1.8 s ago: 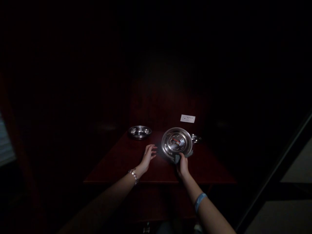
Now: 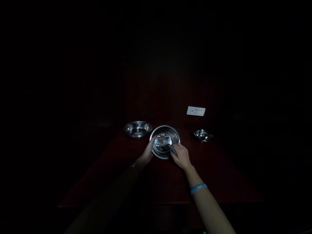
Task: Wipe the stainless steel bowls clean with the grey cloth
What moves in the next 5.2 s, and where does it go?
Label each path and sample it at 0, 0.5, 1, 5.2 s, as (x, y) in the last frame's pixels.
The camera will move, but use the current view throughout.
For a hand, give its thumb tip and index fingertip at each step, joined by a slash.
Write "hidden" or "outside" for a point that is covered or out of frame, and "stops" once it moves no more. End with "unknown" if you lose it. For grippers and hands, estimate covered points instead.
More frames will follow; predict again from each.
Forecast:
grey cloth: (173, 150) (167, 153) (163, 156) (180, 141)
right hand: (170, 152)/(169, 152) (165, 157)/(164, 157) (165, 163)/(158, 151) (180, 142)/(184, 136)

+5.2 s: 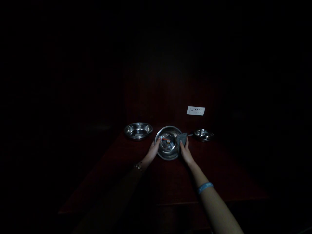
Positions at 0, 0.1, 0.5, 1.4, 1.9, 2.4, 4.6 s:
stainless steel bowl with sticker: (169, 143) (169, 143) (169, 144) (177, 134) (175, 134) (177, 134) (174, 140)
grey cloth: (181, 140) (182, 141) (180, 148) (178, 148) (175, 150) hidden (183, 149)
left hand: (160, 137)/(162, 137) (161, 137)/(163, 137) (160, 137)/(161, 134) (172, 148)/(169, 137) (168, 144)/(167, 138) (168, 145)/(167, 138) unknown
right hand: (182, 142)/(185, 135) (181, 142)/(182, 138) (177, 145)/(175, 147) (177, 143)/(175, 142) (174, 145)/(172, 145) unknown

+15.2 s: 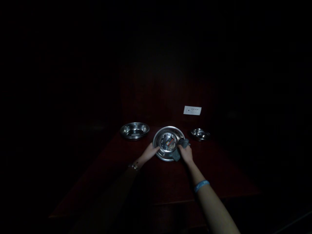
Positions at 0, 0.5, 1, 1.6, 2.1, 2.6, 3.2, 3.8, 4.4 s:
grey cloth: (180, 149) (180, 149) (180, 149) (180, 149) (180, 148) (192, 141) (187, 140) (175, 141) (168, 144)
left hand: (162, 147)/(163, 142) (163, 146)/(162, 141) (163, 146)/(163, 142) (163, 146)/(163, 141) (162, 146)/(162, 141) (162, 145)/(163, 141) (162, 146)/(163, 140) (163, 145)/(164, 140) (162, 140)/(165, 140)
right hand: (179, 146)/(178, 145) (180, 146)/(178, 146) (180, 146)/(178, 146) (180, 146)/(178, 146) (180, 144)/(180, 144) (192, 140)/(192, 138) (182, 145)/(188, 137) (179, 151)/(175, 137) (174, 155)/(167, 138)

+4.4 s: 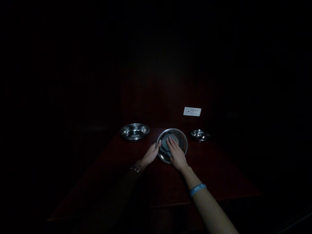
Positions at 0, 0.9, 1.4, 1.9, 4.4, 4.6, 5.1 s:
stainless steel bowl with sticker: (172, 146) (170, 146) (160, 137) hidden hidden (175, 144) hidden
grey cloth: (167, 146) (166, 154) (185, 145) (170, 149) (170, 144) (167, 144) (162, 149)
left hand: (161, 142)/(165, 142) (160, 143)/(162, 142) (149, 137)/(149, 134) unknown
right hand: (173, 157)/(167, 140) (167, 158)/(165, 153) (181, 146)/(181, 141) (172, 150)/(165, 144) (165, 149)/(167, 137) (163, 150)/(165, 137) (161, 160)/(157, 151)

